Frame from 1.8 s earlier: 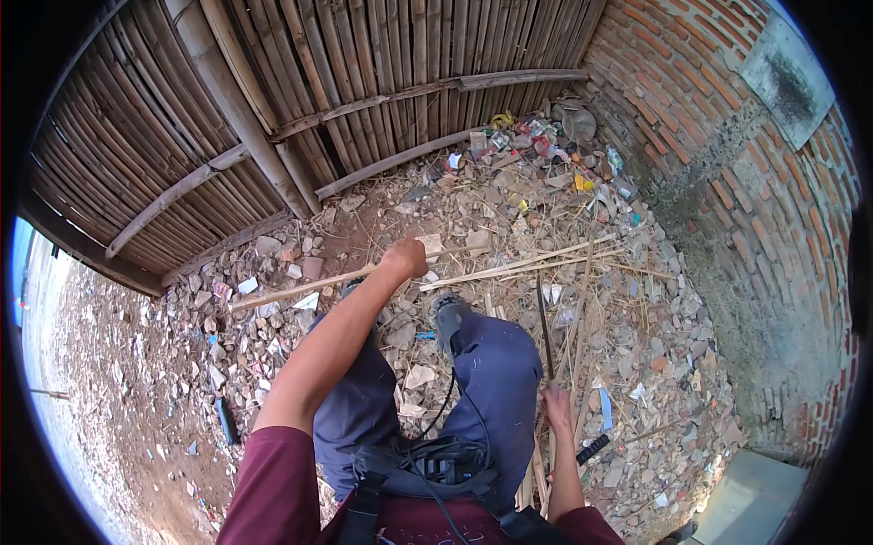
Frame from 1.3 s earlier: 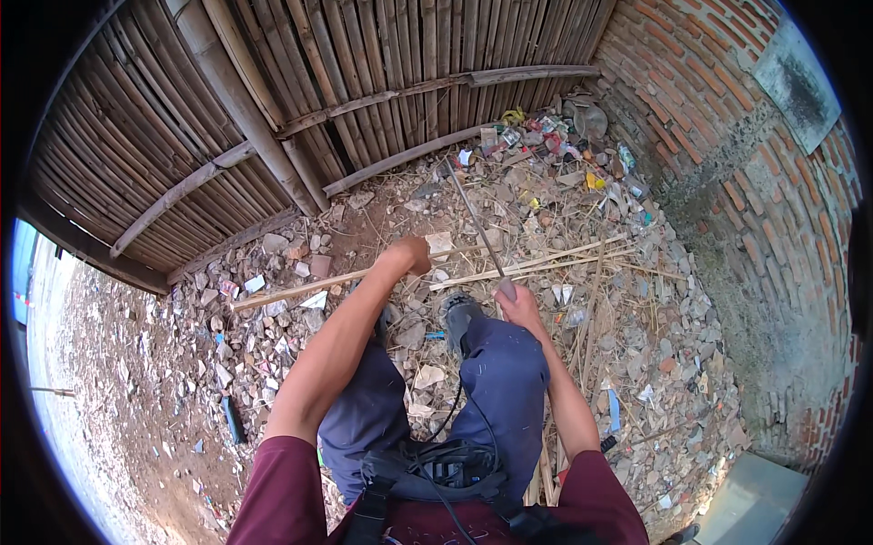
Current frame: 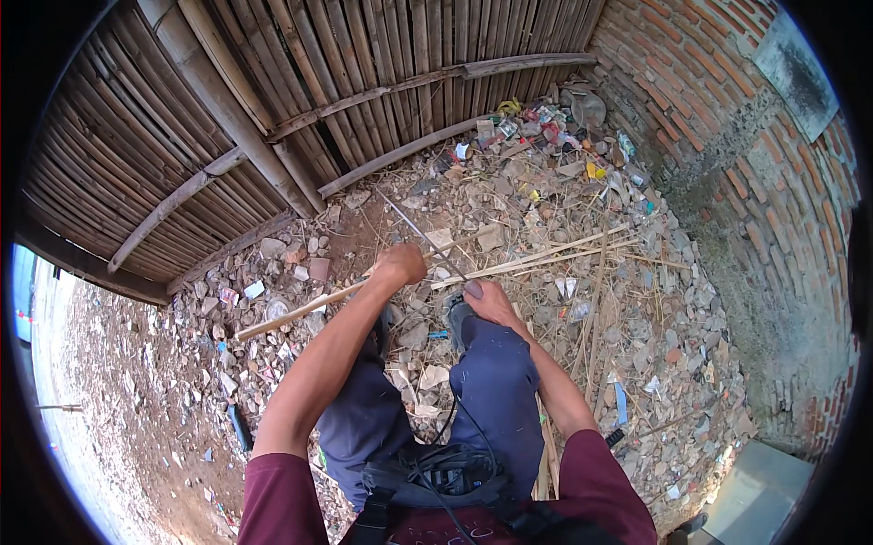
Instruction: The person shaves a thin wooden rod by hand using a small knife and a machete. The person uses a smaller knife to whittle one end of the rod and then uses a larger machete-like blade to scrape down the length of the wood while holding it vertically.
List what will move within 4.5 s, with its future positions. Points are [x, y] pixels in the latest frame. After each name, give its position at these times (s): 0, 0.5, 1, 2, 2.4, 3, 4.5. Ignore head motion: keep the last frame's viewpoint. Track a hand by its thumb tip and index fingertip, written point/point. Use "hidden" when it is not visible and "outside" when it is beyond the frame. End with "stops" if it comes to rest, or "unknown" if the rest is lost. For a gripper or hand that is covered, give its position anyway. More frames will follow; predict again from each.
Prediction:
thin pale wooden rod: [341, 293] [345, 288] [340, 288] [345, 295] [350, 299] [354, 293] [463, 180]
large machete: [427, 240] [435, 232] [437, 236] [422, 235] [446, 231] [497, 248] [358, 218]
left hand: [416, 265]/[408, 262] [415, 263]/[409, 259] [413, 261]/[409, 257] [416, 265]/[413, 262] [419, 265]/[416, 261] [421, 265]/[416, 260] [397, 321]/[390, 322]
right hand: [463, 293]/[467, 287] [465, 288]/[470, 281] [460, 292]/[464, 287] [462, 285]/[466, 280] [471, 284]/[472, 280] [493, 286]/[502, 287] [485, 241]/[481, 232]

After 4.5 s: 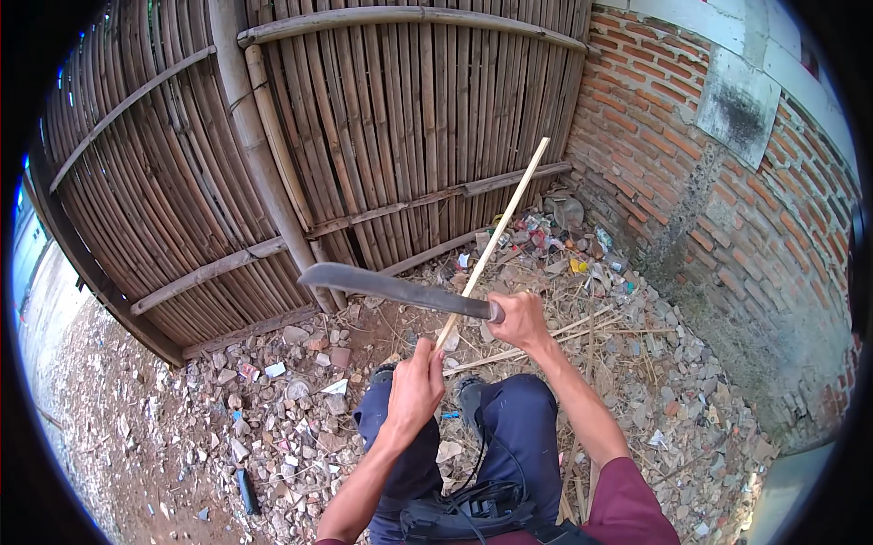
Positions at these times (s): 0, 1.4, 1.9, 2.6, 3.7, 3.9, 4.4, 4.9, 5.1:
thin pale wooden rod: [483, 260] [492, 278] [497, 273] [494, 277] [495, 280] [489, 288] [493, 306] [507, 295] [510, 301]
large machete: [406, 292] [417, 291] [423, 277] [432, 272] [402, 310] [452, 252] [487, 236] [408, 332] [403, 339]
left hand: [439, 356]/[433, 357] [440, 382]/[437, 395] [440, 382]/[438, 398] [443, 389]/[438, 402] [441, 394]/[435, 399] [439, 400]/[432, 405] [436, 412]/[430, 415] [445, 397]/[441, 394] [446, 401]/[446, 401]
right hand: [496, 308]/[492, 302] [499, 324]/[498, 317] [499, 331]/[500, 330] [504, 323]/[505, 321] [493, 344]/[495, 337] [509, 319]/[509, 312] [530, 308]/[530, 304] [507, 358]/[505, 347] [502, 366]/[498, 354]

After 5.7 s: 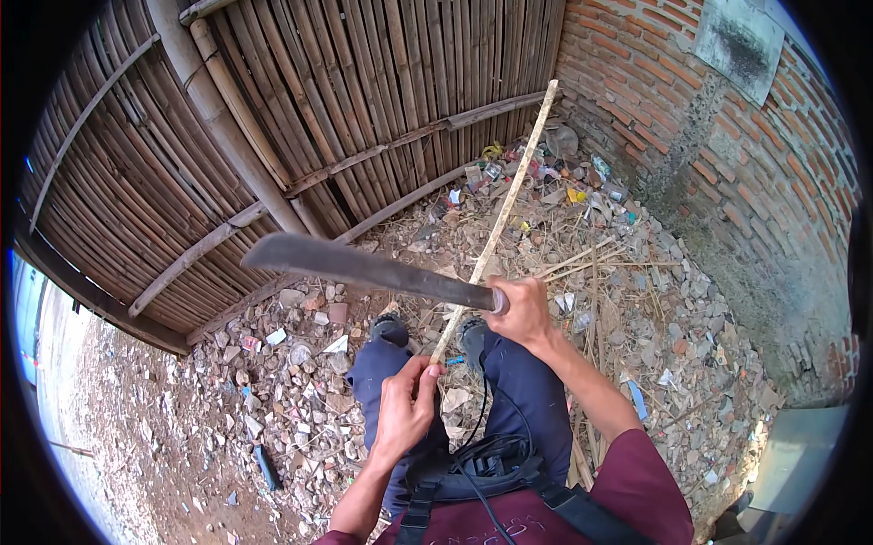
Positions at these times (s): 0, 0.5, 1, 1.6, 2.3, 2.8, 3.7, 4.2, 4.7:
thin pale wooden rod: [492, 240] [483, 235] [488, 253] [481, 277] [486, 254] [497, 239] [480, 243] [476, 240] [469, 246]
large machete: [379, 271] [377, 291] [411, 243] [502, 145] [553, 186] [393, 305] [376, 294] [370, 317] [377, 286]
left hand: [432, 366]/[438, 371] [424, 368]/[429, 374] [422, 384]/[427, 386] [408, 401]/[413, 407] [422, 372]/[424, 387] [431, 363]/[433, 383] [424, 371]/[416, 381] [421, 368]/[411, 377] [416, 378]/[407, 388]
right hand: [485, 304]/[485, 293] [488, 293]/[484, 285] [509, 268]/[505, 256] [547, 217]/[548, 221] [549, 265]/[555, 272] [504, 319]/[502, 304] [491, 313]/[487, 303] [485, 313]/[483, 302] [489, 291]/[486, 282]

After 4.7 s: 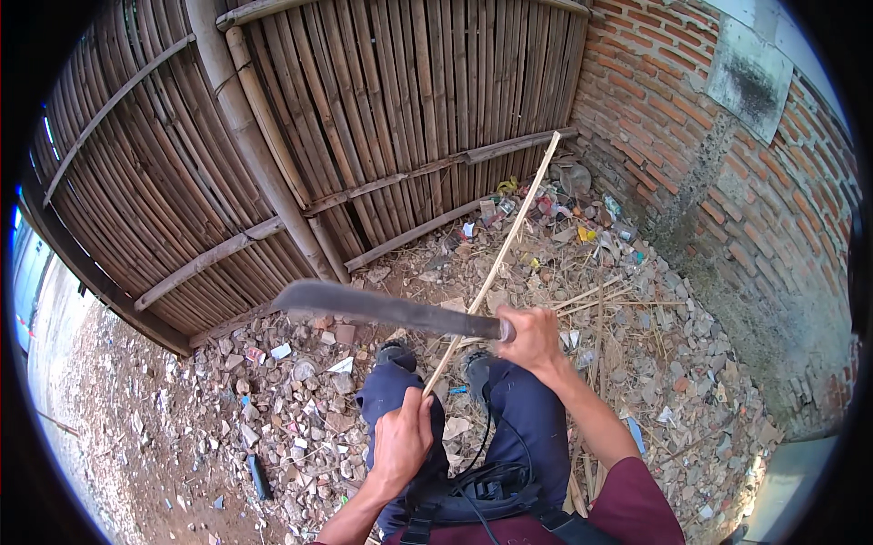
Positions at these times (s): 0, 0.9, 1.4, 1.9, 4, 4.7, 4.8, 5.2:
thin pale wooden rod: [488, 281] [471, 306] [462, 323] [456, 324] [470, 293] [496, 254] stops
large machete: [396, 312] [438, 263] [458, 229] [459, 226] [471, 208] [382, 334] [382, 335] [383, 327]
left hand: [427, 403]/[418, 412] [414, 421]/[404, 432] [408, 442]/[398, 451] [402, 447]/[395, 463] [410, 408]/[410, 433] [428, 381]/[416, 416] stops
right hand: [503, 325]/[500, 316] [522, 292]/[519, 288] [523, 278]/[523, 279] [524, 274]/[522, 262] [532, 272]/[536, 272] [499, 335]/[498, 323] stops

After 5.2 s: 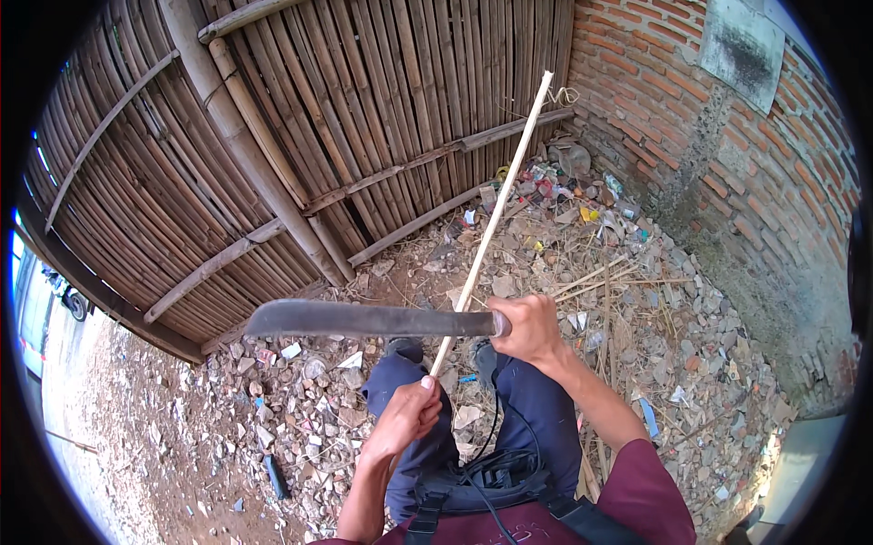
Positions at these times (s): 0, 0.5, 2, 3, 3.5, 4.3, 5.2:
thin pale wooden rod: [487, 237] [481, 239] [478, 264] [484, 244] [492, 261] [485, 260] [468, 295]
large machete: [379, 320] [384, 287] [426, 257] [382, 322] [386, 314] [390, 291] [465, 213]
left hand: [427, 375]/[422, 410] [426, 383]/[421, 414] [430, 390]/[425, 410] [429, 385]/[434, 389] [424, 397]/[437, 405] [407, 405]/[418, 413] [394, 425]/[402, 434]
right hand: [495, 322]/[493, 311] [495, 320]/[495, 306] [509, 306]/[505, 295] [497, 338]/[496, 325] [499, 322]/[498, 306] [500, 307]/[500, 297] [521, 267]/[522, 269]

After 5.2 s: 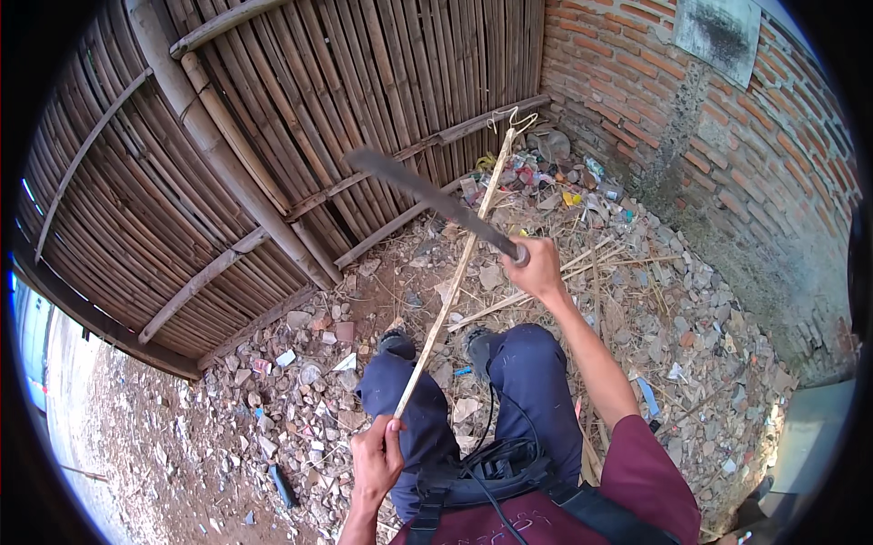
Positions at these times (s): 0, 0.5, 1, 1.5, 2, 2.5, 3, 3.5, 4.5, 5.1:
thin pale wooden rod: [454, 286] [414, 288] [433, 247] [477, 239] [418, 243] [369, 242] [386, 233] [395, 184] [440, 204] [469, 176]
large machete: [445, 204] [591, 267] [616, 391] [605, 397] [605, 397] [605, 397] [605, 397] hidden hidden hidden
small green-handled knife: hidden hidden hidden [580, 415] [590, 382] [602, 330] [550, 286] [475, 228] [437, 259] [467, 231]
left hand: [391, 422]/[400, 431] [380, 416]/[379, 428] [389, 381]/[396, 396] [426, 359]/[431, 372] [388, 354]/[396, 364] [355, 356]/[363, 365] [368, 345]/[380, 360] [389, 303]/[399, 322] [418, 309]/[418, 314] [447, 281]/[439, 283]
right hand: [506, 255]/[507, 257] [586, 306]/[593, 312] [599, 427]/[606, 432] [561, 430]/[578, 426] [568, 432]/[576, 431] [609, 351]/[602, 342] [573, 302]/[567, 292] [483, 249]/[465, 235] [449, 272]/[455, 259] [462, 238]/[462, 234]

